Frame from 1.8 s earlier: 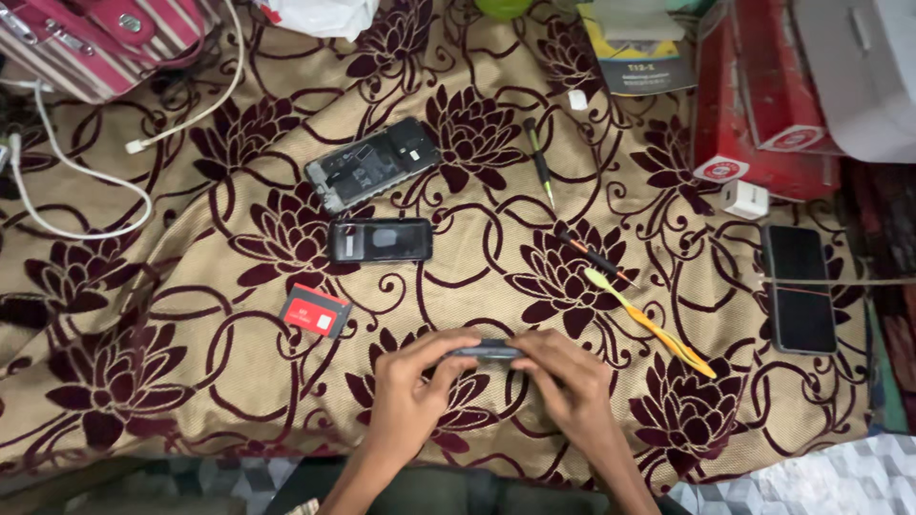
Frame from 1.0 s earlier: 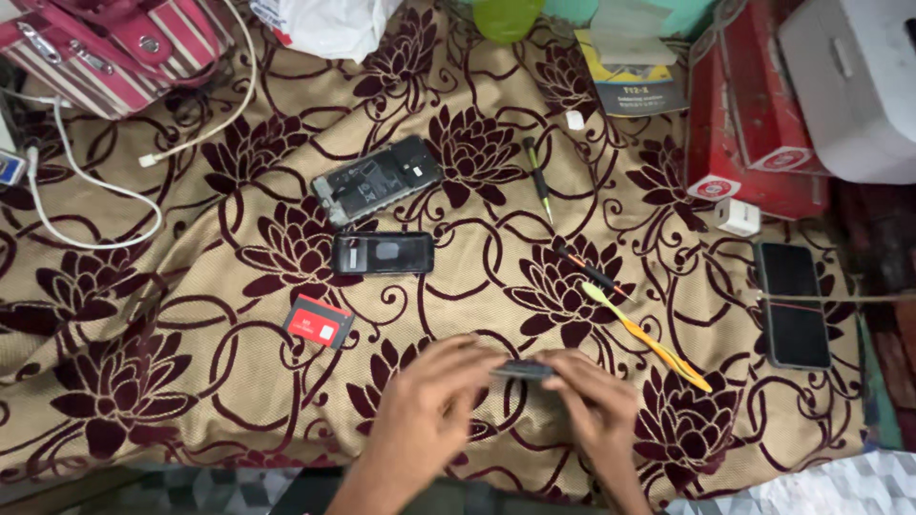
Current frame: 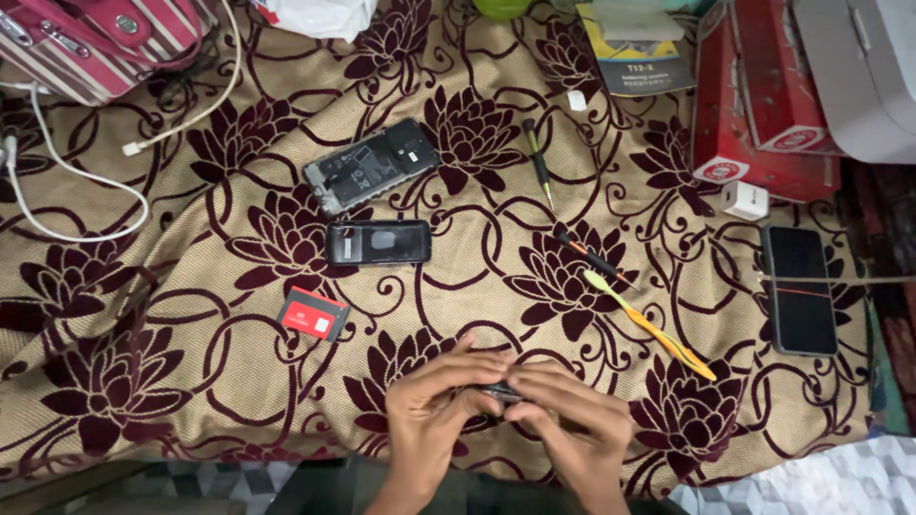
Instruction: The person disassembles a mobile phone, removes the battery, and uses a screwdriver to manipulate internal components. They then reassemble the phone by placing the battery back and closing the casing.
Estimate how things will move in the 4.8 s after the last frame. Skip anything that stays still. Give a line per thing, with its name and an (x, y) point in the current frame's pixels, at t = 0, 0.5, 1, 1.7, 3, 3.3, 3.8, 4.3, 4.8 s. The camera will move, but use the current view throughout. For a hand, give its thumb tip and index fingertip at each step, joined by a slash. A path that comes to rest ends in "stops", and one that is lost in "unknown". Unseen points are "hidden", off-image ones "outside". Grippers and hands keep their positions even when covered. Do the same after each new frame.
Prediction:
small black keypad phone: (499, 392) (487, 382) (491, 362) (494, 357) (501, 373) stops
left hand: (497, 397)/(495, 375) (466, 380)/(476, 362) (449, 364)/(467, 344) (456, 364)/(451, 320) (474, 386)/(485, 361) (468, 389)/(486, 359) (472, 390)/(482, 372) (467, 384)/(476, 368) (464, 385)/(476, 373)
right hand: (507, 408)/(516, 379) (505, 391)/(512, 361) (512, 362)/(507, 338) (525, 354)/(511, 338) (526, 376)/(520, 357) (525, 384)/(520, 363) (506, 390)/(517, 364) (500, 381)/(509, 362) (498, 380)/(508, 361)

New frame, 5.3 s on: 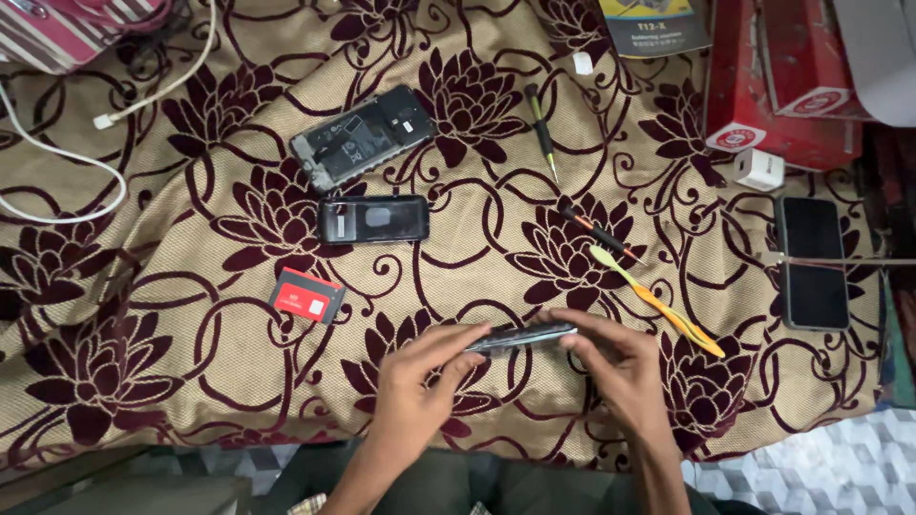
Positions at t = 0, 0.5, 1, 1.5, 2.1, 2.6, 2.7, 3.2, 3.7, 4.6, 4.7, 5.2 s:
small black keypad phone: (518, 338) (511, 356) (549, 353) (535, 362) (523, 351) (513, 357) (513, 358) (547, 373) (545, 381) (549, 398) (549, 398) (543, 388)
left hand: (475, 358)/(484, 324) (492, 366)/(500, 344) (512, 373)/(525, 338) (504, 385)/(527, 357) (495, 378)/(507, 344) (488, 362)/(498, 342) (489, 363)/(500, 342) (536, 392)/(532, 352) (539, 387)/(540, 359) (516, 395)/(537, 377) (534, 421)/(537, 382) (512, 385)/(518, 370)
right hand: (565, 342)/(558, 313) (544, 359)/(538, 340) (581, 349)/(594, 315) (555, 390)/(549, 373) (549, 359)/(549, 337) (542, 364)/(537, 339) (538, 366)/(534, 343) (564, 388)/(570, 360) (574, 395)/(575, 367) (570, 406)/(564, 384) (570, 404)/(567, 383) (550, 410)/(546, 372)

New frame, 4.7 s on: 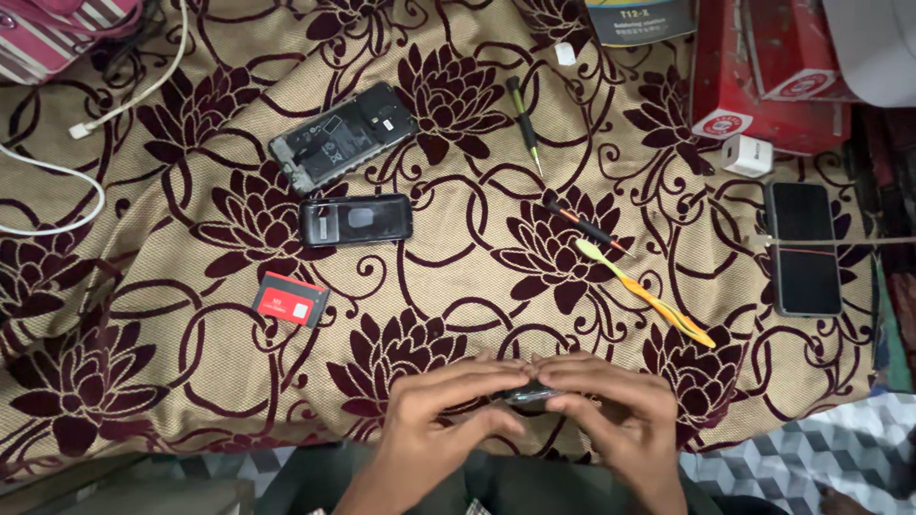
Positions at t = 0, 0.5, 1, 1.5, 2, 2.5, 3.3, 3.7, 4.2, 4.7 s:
small black keypad phone: (528, 395) (522, 385) (499, 345) (502, 335) (501, 336) (502, 337) (501, 325) (498, 324) (505, 330) (501, 330)
left hand: (512, 419)/(514, 379) (491, 383)/(497, 368) (464, 351)/(476, 329) (455, 329)/(458, 310) (459, 323)/(467, 304) (484, 343)/(470, 305) (489, 348)/(471, 309) (485, 358)/(473, 299) (480, 352)/(478, 316) (488, 364)/(483, 319)
right hand: (551, 400)/(547, 379) (531, 406)/(526, 369) (532, 359)/(525, 337) (541, 335)/(548, 293) (554, 319)/(552, 295) (559, 320)/(551, 297) (529, 336)/(526, 297) (533, 339)/(539, 292) (533, 351)/(538, 323) (512, 346)/(519, 324)

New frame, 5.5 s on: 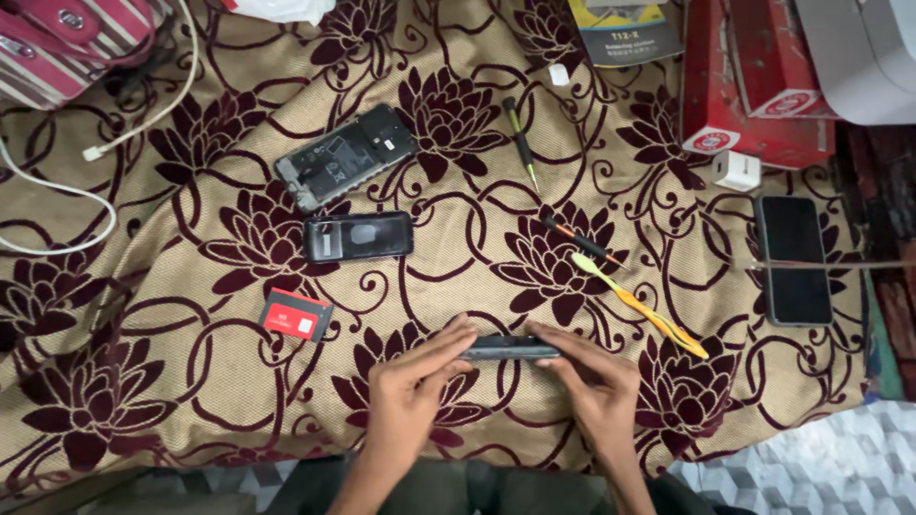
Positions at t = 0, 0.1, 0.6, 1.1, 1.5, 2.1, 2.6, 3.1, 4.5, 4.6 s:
small black keypad phone: (510, 348) (510, 353) (511, 348) (496, 320) (499, 322) (496, 339) (499, 355) (488, 322) (497, 344) (499, 341)
left hand: (460, 359)/(471, 328) (454, 356)/(470, 328) (468, 380)/(474, 322) (456, 340)/(440, 307) (445, 338)/(441, 328) (467, 344)/(473, 314) (485, 359)/(486, 344) (483, 345)/(466, 311) (505, 371)/(483, 321) (506, 372)/(483, 320)
right hand: (550, 359)/(546, 333) (540, 371)/(540, 340) (556, 319)/(558, 292) (545, 338)/(555, 307) (548, 328)/(554, 312) (525, 344)/(523, 323) (513, 368)/(508, 343) (550, 310)/(567, 280) (653, 314)/(657, 307) (651, 315)/(656, 305)

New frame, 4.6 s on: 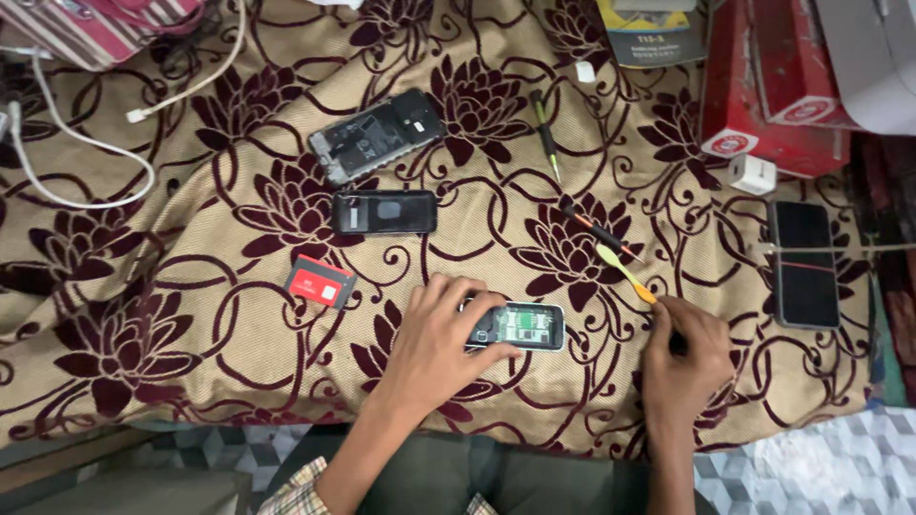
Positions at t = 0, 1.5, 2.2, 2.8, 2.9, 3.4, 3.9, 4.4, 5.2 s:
small black keypad phone: (512, 325) (506, 325) (495, 326) (491, 323) (494, 323) (492, 323) (511, 324) (515, 325) (516, 312)
orange and black screwdriver: (600, 233) (489, 153) (439, 167) (440, 167) (442, 168) (442, 166) (562, 231) (625, 290) (604, 321)
left hand: (518, 354)/(497, 304) (507, 357)/(493, 303) (504, 357)/(482, 305) (500, 351)/(478, 301) (500, 353)/(480, 302) (502, 353)/(479, 303) (510, 352)/(495, 296) (514, 353)/(504, 304) (497, 328)/(506, 298)
right hand: (660, 309)/(665, 299) (505, 137)/(528, 121) (431, 182)/(474, 146) (431, 177)/(476, 142) (431, 178)/(479, 142) (436, 171)/(486, 136) (568, 233)/(602, 207) (632, 290)/(667, 269) (608, 325)/(644, 302)

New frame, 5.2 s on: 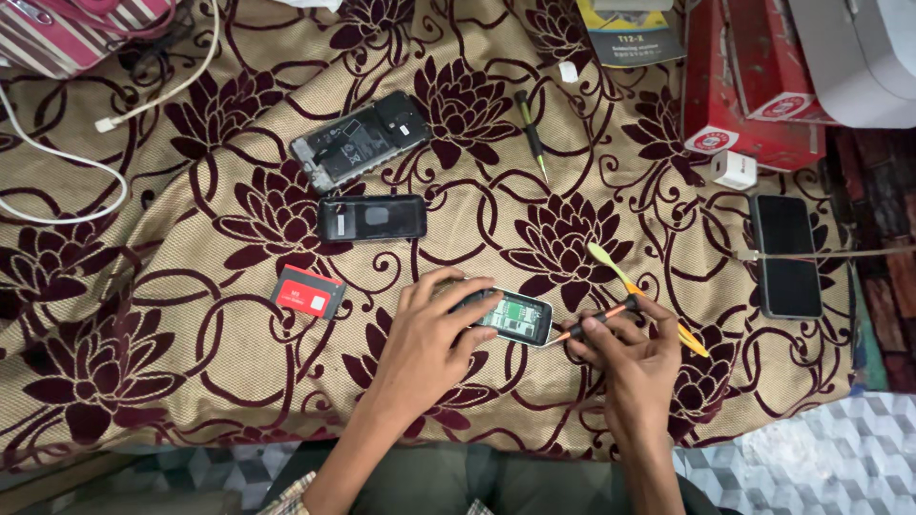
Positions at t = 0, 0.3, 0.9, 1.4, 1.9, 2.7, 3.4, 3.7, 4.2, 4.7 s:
orange and black screwdriver: (595, 320) (614, 321) (616, 316) (614, 316) (619, 322) (592, 335) (612, 352) (597, 351) (616, 351) (631, 328)
left hand: (488, 332)/(497, 301) (505, 347)/(499, 307) (510, 353)/(499, 312) (510, 354)/(498, 311) (512, 357)/(500, 312) (538, 365)/(537, 353) (536, 371)/(534, 356) (533, 370)/(532, 356) (538, 372)/(536, 343) (540, 371)/(535, 325)
right hand: (599, 323)/(633, 299) (621, 322)/(665, 301) (621, 317)/(664, 295) (619, 318)/(666, 298) (623, 324)/(672, 311) (599, 337)/(637, 312) (600, 362)/(671, 342) (582, 368)/(651, 339) (603, 364)/(678, 339) (619, 336)/(685, 313)

